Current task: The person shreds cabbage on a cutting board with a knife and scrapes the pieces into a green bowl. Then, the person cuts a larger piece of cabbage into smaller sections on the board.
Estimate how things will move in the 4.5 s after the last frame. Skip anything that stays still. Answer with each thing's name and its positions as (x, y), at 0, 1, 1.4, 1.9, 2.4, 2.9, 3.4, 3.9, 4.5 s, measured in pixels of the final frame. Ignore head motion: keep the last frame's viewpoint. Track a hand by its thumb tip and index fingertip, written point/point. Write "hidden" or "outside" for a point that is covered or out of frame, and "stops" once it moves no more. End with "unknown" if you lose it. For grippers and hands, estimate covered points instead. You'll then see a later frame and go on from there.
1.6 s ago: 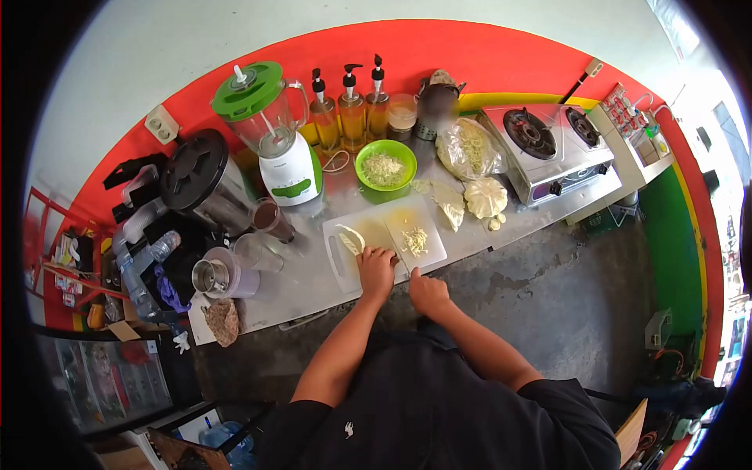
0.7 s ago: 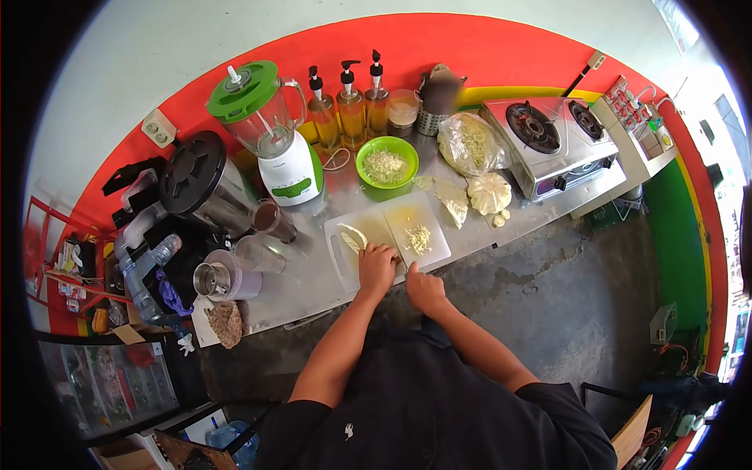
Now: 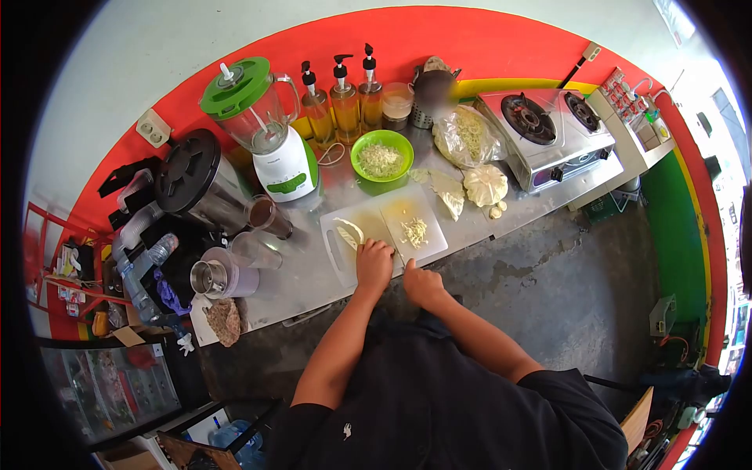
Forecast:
small cabbage piece: (392, 254) (391, 250) (391, 249) (393, 252) (391, 251) (389, 250) (388, 252) (374, 255) (379, 258)
left hand: (390, 251)/(392, 251) (387, 250)/(389, 247) (389, 253)/(388, 248) (387, 251)/(388, 247) (386, 250)/(387, 246) (387, 251)/(386, 248) (386, 250)/(386, 247) (374, 254)/(374, 247) (384, 263)/(377, 256)
right hand: (411, 276)/(414, 265) (405, 272)/(409, 256) (406, 273)/(410, 259) (406, 281)/(412, 269) (404, 277)/(409, 265) (402, 270)/(406, 262) (403, 277)/(409, 266) (401, 281)/(407, 269) (424, 264)/(425, 257)

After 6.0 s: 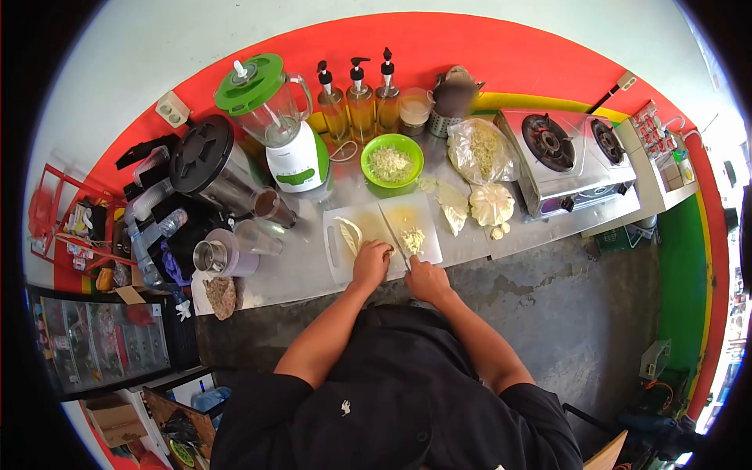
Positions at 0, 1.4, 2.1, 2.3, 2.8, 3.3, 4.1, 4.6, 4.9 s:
right hand: (411, 271)/(417, 264) (404, 271)/(409, 259) (404, 272)/(409, 262) (402, 273)/(407, 262) (404, 271)/(408, 261) (402, 272)/(408, 263) (399, 271)/(403, 258) (409, 275)/(411, 263) (421, 268)/(424, 260)

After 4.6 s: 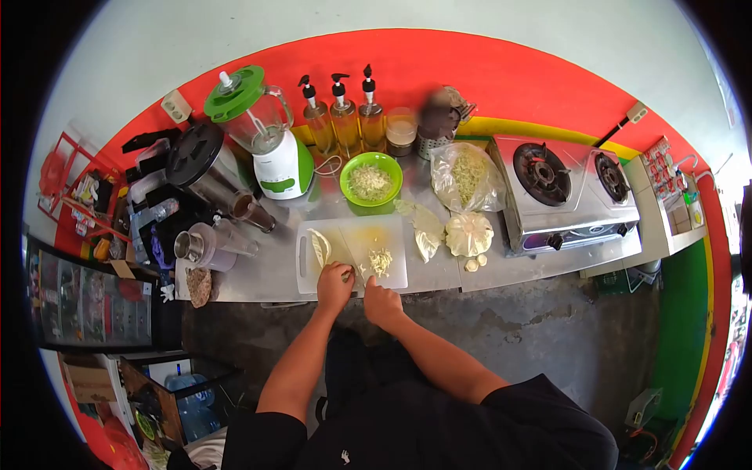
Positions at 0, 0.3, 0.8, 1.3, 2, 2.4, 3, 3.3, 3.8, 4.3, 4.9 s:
kitchen knife: (356, 261) (371, 256) (369, 254) (369, 257) (369, 254) (367, 257) (365, 251) stops
small cabbage piece: (349, 274) (359, 272) hidden hidden hidden hidden hidden hidden (362, 262) stops
left hand: (352, 271)/(352, 269) (362, 268)/(361, 266) (363, 265)/(364, 259) (362, 265)/(362, 259) (360, 266)/(363, 259) (359, 266)/(361, 260) stops
right hand: (370, 296)/(375, 284) (384, 290)/(388, 283) (378, 289)/(382, 283) (379, 292)/(384, 283) (374, 294)/(385, 281) (376, 296)/(383, 283) (372, 286)/(383, 271) (373, 288)/(384, 272) (374, 289)/(382, 273) (374, 296)/(381, 282) (372, 287)/(379, 277)

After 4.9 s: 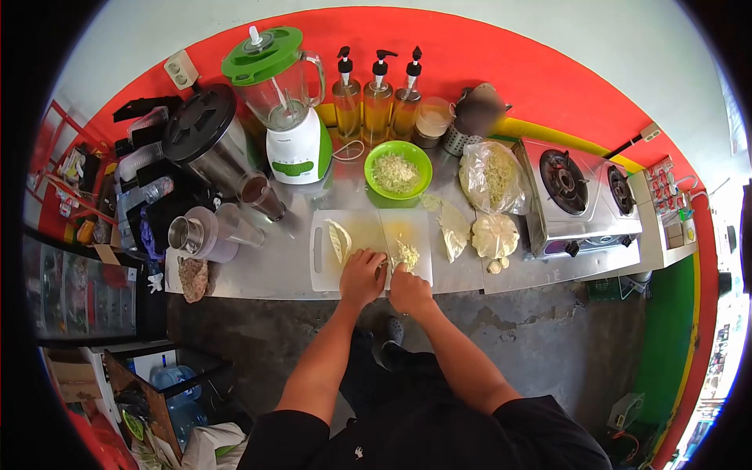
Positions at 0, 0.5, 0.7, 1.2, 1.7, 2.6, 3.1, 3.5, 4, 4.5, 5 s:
right hand: (397, 287)/(404, 276) (390, 290)/(404, 275) (388, 294)/(404, 278) (388, 291)/(404, 276) (397, 290)/(405, 278) (390, 302)/(404, 285) (391, 305)/(404, 289) (398, 306)/(406, 290) (396, 302)/(405, 283) (388, 300)/(398, 288) (385, 293)/(394, 283)

